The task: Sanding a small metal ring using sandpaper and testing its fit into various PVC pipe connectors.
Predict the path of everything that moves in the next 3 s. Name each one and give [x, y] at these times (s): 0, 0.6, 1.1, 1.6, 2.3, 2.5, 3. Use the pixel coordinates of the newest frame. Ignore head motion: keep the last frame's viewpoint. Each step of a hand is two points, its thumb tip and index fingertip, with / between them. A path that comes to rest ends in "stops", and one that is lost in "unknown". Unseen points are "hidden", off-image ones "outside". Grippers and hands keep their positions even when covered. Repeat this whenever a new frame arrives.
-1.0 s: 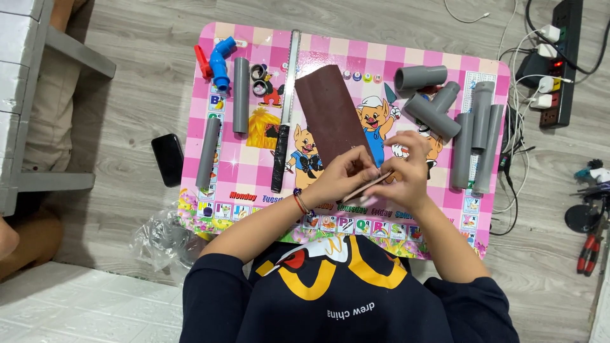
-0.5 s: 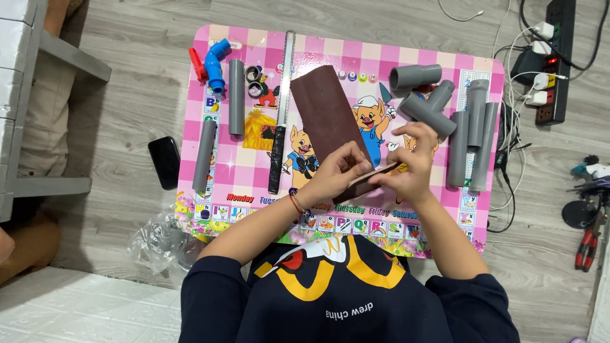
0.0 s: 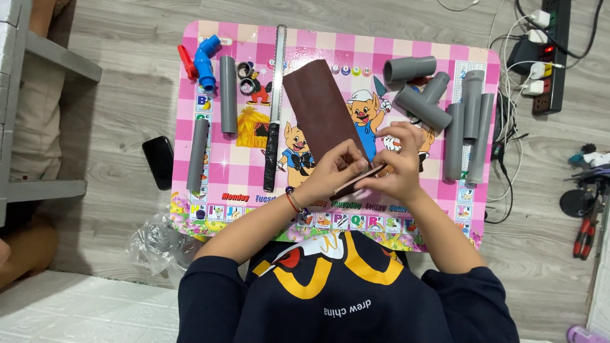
small folded sandpaper piece: [359, 180] [378, 176] [370, 145] [367, 154] [364, 158] [371, 163] [379, 155]
left hand: [365, 162]/[360, 164] [350, 142]/[351, 153] [349, 143]/[357, 132] [352, 150]/[350, 147] [355, 161]/[353, 155] [360, 164]/[357, 161] [362, 159]/[365, 157]
right hand: [350, 186]/[380, 165] [376, 184]/[387, 166] [389, 146]/[386, 133] [367, 158]/[368, 139] [351, 179]/[358, 148] [355, 174]/[357, 161] [363, 167]/[365, 154]

